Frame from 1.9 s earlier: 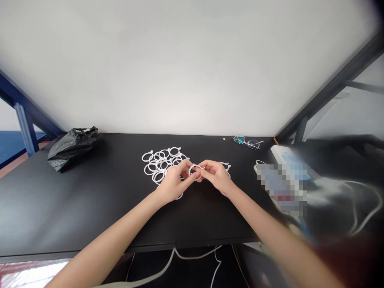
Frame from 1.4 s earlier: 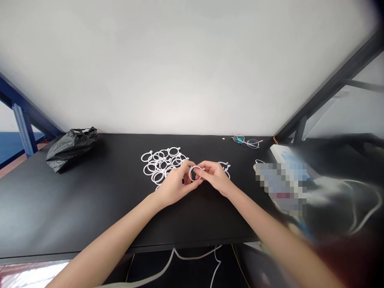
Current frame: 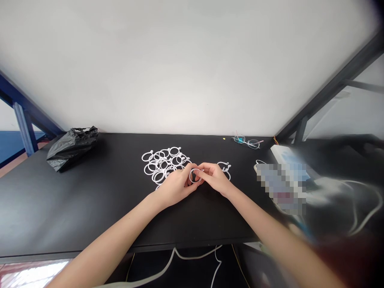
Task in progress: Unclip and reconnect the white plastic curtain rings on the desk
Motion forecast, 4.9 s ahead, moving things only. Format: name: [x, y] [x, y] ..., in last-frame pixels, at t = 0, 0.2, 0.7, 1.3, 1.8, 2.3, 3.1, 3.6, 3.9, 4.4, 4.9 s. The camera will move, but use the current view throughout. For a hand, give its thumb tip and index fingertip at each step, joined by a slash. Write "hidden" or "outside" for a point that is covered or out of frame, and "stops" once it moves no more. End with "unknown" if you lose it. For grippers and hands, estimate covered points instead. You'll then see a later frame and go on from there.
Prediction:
white plastic curtain ring: [195, 176] [195, 176] [196, 176] [196, 176] [196, 176] [196, 176] [195, 176] [195, 174] [194, 170] stops
left hand: [201, 182]/[199, 172] [200, 182]/[199, 172] [199, 182]/[199, 173] [198, 182]/[198, 173] [197, 181]/[198, 173] [197, 181]/[198, 173] [197, 181]/[198, 173] [199, 181]/[198, 171] [200, 176]/[199, 169] [199, 169]/[202, 172] [198, 170]/[203, 172]
right hand: [192, 172]/[194, 174] [192, 172]/[194, 174] [192, 172]/[193, 175] [192, 173]/[193, 176] [192, 172]/[193, 176] [192, 172]/[193, 176] [192, 172]/[193, 176] [193, 171]/[195, 172] [198, 165]/[197, 166] [202, 163]/[199, 165] [201, 164]/[200, 165]

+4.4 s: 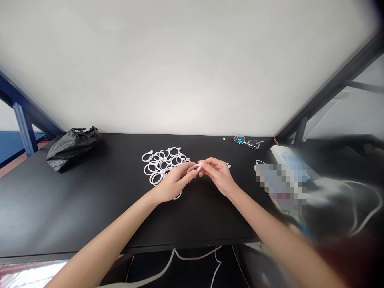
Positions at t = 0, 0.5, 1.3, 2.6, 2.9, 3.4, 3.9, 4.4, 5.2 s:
white plastic curtain ring: [227, 166] [227, 166] hidden [216, 167] [215, 168] [214, 168] [211, 167] [208, 168] [205, 172]
left hand: [198, 169]/[201, 173] [197, 170]/[202, 172] [192, 171]/[192, 163] [188, 171]/[190, 163] [188, 172]/[190, 165] [188, 172]/[191, 166] [189, 176]/[191, 170] stops
right hand: [202, 163]/[199, 165] [201, 164]/[200, 166] [208, 154]/[204, 158] [214, 169]/[206, 162] [212, 168]/[205, 162] [209, 168]/[204, 163] [210, 171]/[201, 166] [207, 167]/[200, 168] [201, 171]/[197, 172]

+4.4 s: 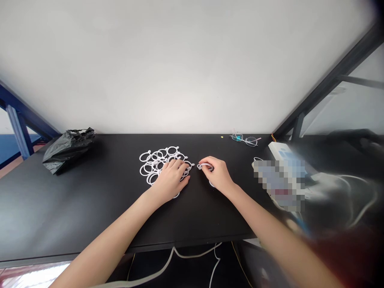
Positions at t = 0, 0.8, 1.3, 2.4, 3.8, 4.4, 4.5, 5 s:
right hand: [206, 165]/[199, 166] [199, 170]/[196, 171] stops

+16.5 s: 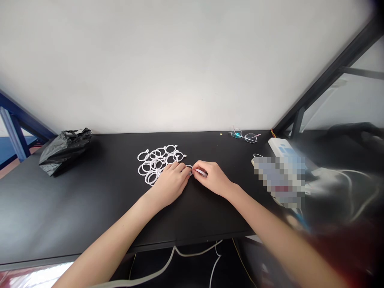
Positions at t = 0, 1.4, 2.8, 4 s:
left hand: [189, 175]/[189, 176] [189, 176]/[190, 175] [189, 171]/[194, 166] [189, 174]/[193, 171]

